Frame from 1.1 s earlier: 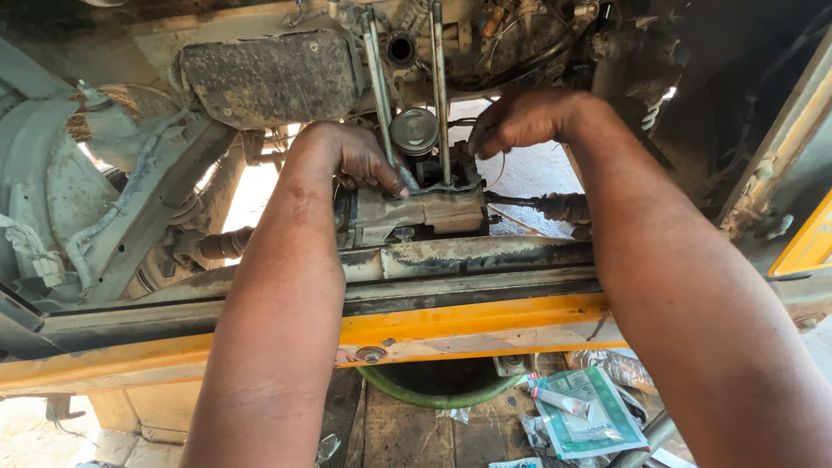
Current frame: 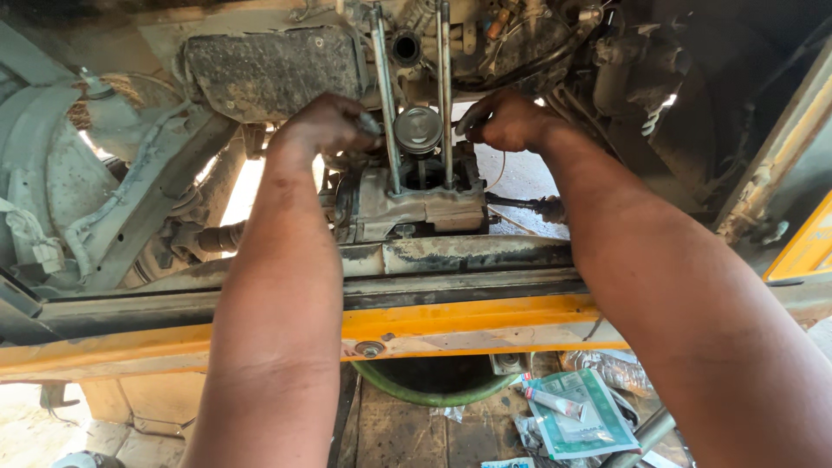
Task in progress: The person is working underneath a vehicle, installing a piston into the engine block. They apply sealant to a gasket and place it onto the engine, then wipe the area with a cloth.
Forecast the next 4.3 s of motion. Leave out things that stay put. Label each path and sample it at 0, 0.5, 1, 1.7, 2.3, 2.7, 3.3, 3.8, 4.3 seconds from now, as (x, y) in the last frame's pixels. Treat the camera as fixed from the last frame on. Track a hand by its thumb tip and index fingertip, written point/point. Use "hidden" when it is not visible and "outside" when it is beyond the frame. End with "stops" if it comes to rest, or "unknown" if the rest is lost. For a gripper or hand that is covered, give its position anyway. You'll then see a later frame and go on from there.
left hand: (382, 149)/(376, 134) (373, 171)/(374, 151) unknown

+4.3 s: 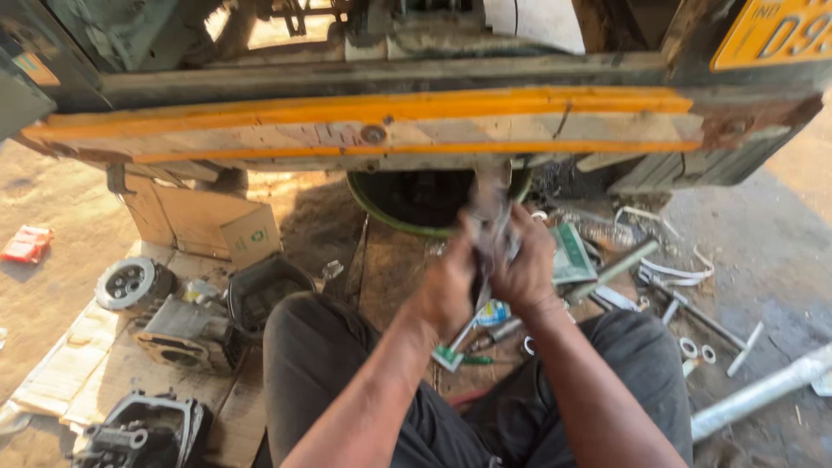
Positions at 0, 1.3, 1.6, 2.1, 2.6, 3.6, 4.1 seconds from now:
grey cloth rag: (490, 231) (470, 250) (460, 298) (491, 243) (445, 318) (490, 353) (490, 353)
finned metal cylinder block: (190, 335) (190, 335) (190, 335) (190, 335) (190, 335) (190, 335) (155, 369)
left hand: (488, 232)/(521, 224) (448, 206)/(460, 201) (458, 240)/(472, 233) (489, 315)/(499, 309) (272, 282)/(280, 262) (150, 373)/(184, 294) (141, 390)/(165, 320)
right hand: (477, 232)/(484, 220) (506, 238)/(509, 216) (466, 294)/(471, 241) (499, 250)/(495, 250) (477, 325)/(473, 303) (533, 355)/(530, 324) (536, 363)/(529, 338)

